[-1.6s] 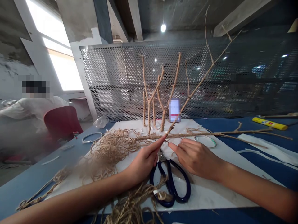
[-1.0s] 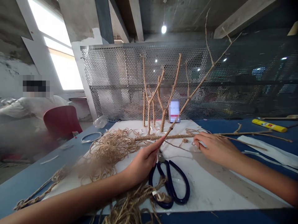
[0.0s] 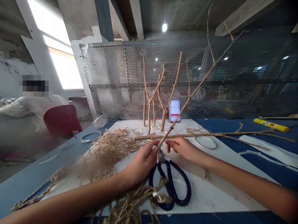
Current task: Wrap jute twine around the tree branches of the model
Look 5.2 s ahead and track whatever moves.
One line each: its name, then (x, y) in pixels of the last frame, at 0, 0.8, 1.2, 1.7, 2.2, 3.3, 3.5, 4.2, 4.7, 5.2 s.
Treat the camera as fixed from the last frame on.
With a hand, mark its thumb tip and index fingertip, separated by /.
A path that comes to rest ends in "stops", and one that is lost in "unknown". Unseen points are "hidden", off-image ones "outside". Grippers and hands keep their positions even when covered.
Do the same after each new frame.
strand of jute twine: (169, 144) (187, 157) (189, 159) (190, 165) (177, 160) (170, 140) (171, 141) (179, 143) (184, 149) (207, 169)
left hand: (159, 147)/(163, 148) (159, 147)/(164, 142) (159, 148)/(163, 139) (159, 148)/(164, 137) (160, 151)/(167, 140) (161, 150)/(167, 137) (161, 150)/(167, 136) (160, 150)/(165, 136) (160, 150)/(167, 136) (159, 148)/(163, 136)
right hand: (166, 140)/(169, 152) (155, 144)/(155, 148) (155, 143)/(154, 143) (166, 144)/(163, 143) (165, 136)/(166, 146) (171, 143)/(171, 141) (173, 141)/(172, 138) (185, 144)/(185, 154) (189, 148)/(184, 141) (167, 139)/(169, 148)

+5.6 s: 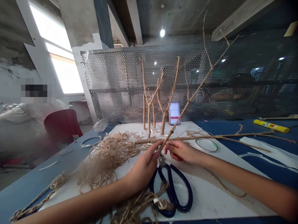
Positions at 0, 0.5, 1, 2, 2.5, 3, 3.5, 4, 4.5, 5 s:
strand of jute twine: (210, 173) (195, 176) (200, 176) (164, 150) (166, 146) (166, 144) (178, 151) (183, 152) (195, 172) (199, 177)
left hand: (160, 152)/(163, 143) (160, 151)/(167, 149) (161, 152)/(165, 142) (162, 155)/(167, 141) (160, 157)/(166, 145) (160, 155)/(165, 140) (160, 156)/(165, 141) (160, 155)/(165, 141) (160, 155)/(165, 141) (160, 154)/(164, 149)
right hand: (166, 143)/(166, 153) (154, 141)/(160, 148) (152, 145)/(153, 148) (170, 153)/(167, 158) (165, 145)/(167, 151) (170, 144)/(175, 147) (181, 149)/(183, 160) (183, 153)/(177, 142) (167, 144)/(170, 153) (157, 142)/(159, 148)

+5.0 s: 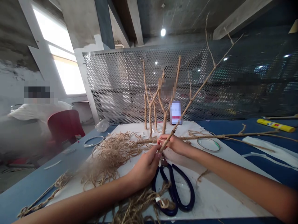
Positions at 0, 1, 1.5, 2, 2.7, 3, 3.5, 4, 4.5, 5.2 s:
long forked tree branch: (191, 101) (192, 101) (193, 101) (192, 101) (192, 102) (192, 102) (190, 102) (189, 101) (188, 102) (185, 99)
strand of jute twine: (201, 176) (170, 152) (166, 151) (170, 157) (176, 150) (180, 152) (160, 146) (154, 140) (155, 139) (149, 137)
left hand: (161, 154)/(166, 148) (163, 154)/(167, 141) (161, 157)/(170, 143) (161, 157)/(169, 143) (161, 154)/(161, 139) (161, 154)/(162, 140) (161, 153)/(167, 144) (161, 154)/(166, 145) (160, 152)/(165, 153) (160, 151)/(162, 139)
right hand: (159, 142)/(161, 147) (173, 148)/(170, 150) (170, 142)/(169, 151) (170, 146)/(168, 151) (185, 148)/(186, 147) (192, 145)/(185, 144) (157, 142)/(155, 142) (148, 133)/(148, 127) (149, 132)/(149, 127) (144, 131)/(143, 126)

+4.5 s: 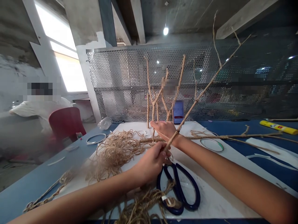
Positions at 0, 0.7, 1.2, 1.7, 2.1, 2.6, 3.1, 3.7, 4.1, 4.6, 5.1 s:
long forked tree branch: (196, 101) (193, 98) (196, 100) (200, 99) (204, 100) (200, 101) (199, 102) stops
strand of jute twine: (159, 138) (153, 136) (160, 143) (163, 151) (166, 153) (170, 152) (163, 148) (164, 145) (164, 144) stops
left hand: (167, 151)/(171, 152) (166, 150)/(168, 138) (166, 152)/(171, 140) (167, 156)/(175, 139) (168, 158)/(175, 137) (170, 153)/(174, 137) unknown
right hand: (154, 131)/(153, 126) (148, 130)/(148, 125) (161, 140)/(161, 141) (179, 145)/(177, 154) (176, 145)/(179, 153) (179, 146)/(183, 150) (175, 140)/(176, 146) (175, 141)/(175, 143) (177, 139)/(175, 139) (176, 143)/(169, 135) (174, 146)/(167, 136)

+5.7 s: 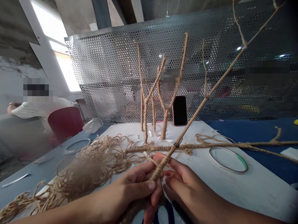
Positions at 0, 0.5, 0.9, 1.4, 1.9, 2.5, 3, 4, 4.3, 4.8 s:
strand of jute twine: (151, 161) (141, 167) (141, 172) (144, 181) (149, 176) (157, 177) (166, 190) (167, 170) (169, 171) (175, 163)
left hand: (161, 182)/(168, 172) (157, 182)/(166, 169) (159, 182)/(164, 160) (157, 180)/(164, 157) (158, 180)/(162, 157) (160, 187)/(172, 172) (157, 187)/(163, 156) (155, 183)/(164, 154) (155, 184)/(165, 156) (155, 186)/(164, 156)
right hand: (164, 173)/(153, 158) (164, 173)/(155, 168) (175, 159)/(169, 161) (179, 166)/(170, 161) (182, 170)/(173, 170) (172, 166)/(175, 186) (171, 175)/(183, 193) (177, 167)/(179, 170) (182, 164)/(185, 162) (181, 160)/(185, 163)

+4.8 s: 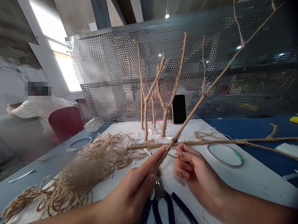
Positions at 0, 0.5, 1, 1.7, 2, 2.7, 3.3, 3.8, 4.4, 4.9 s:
strand of jute twine: (174, 157) (165, 161) (174, 161) (173, 170) (181, 168) (175, 164) (166, 155) (162, 159) stops
blue-handled cutters: (169, 203) (166, 201) (174, 197) (175, 194) stops
left hand: (156, 176)/(164, 150) (155, 175)/(163, 150) (156, 177)/(163, 150) (156, 176)/(164, 149) (154, 175)/(163, 150) (153, 175)/(162, 151) (154, 174)/(160, 154) (161, 170)/(169, 166) (160, 169)/(164, 154) (158, 171)/(161, 150)
right hand: (180, 154)/(183, 157) (174, 182)/(167, 185) (177, 150)/(172, 154) (185, 167)/(173, 154) (191, 159)/(183, 152) (179, 165)/(172, 162) (168, 155)/(168, 163) (165, 164)/(161, 170) (165, 163)/(163, 171) (166, 160)/(165, 169)

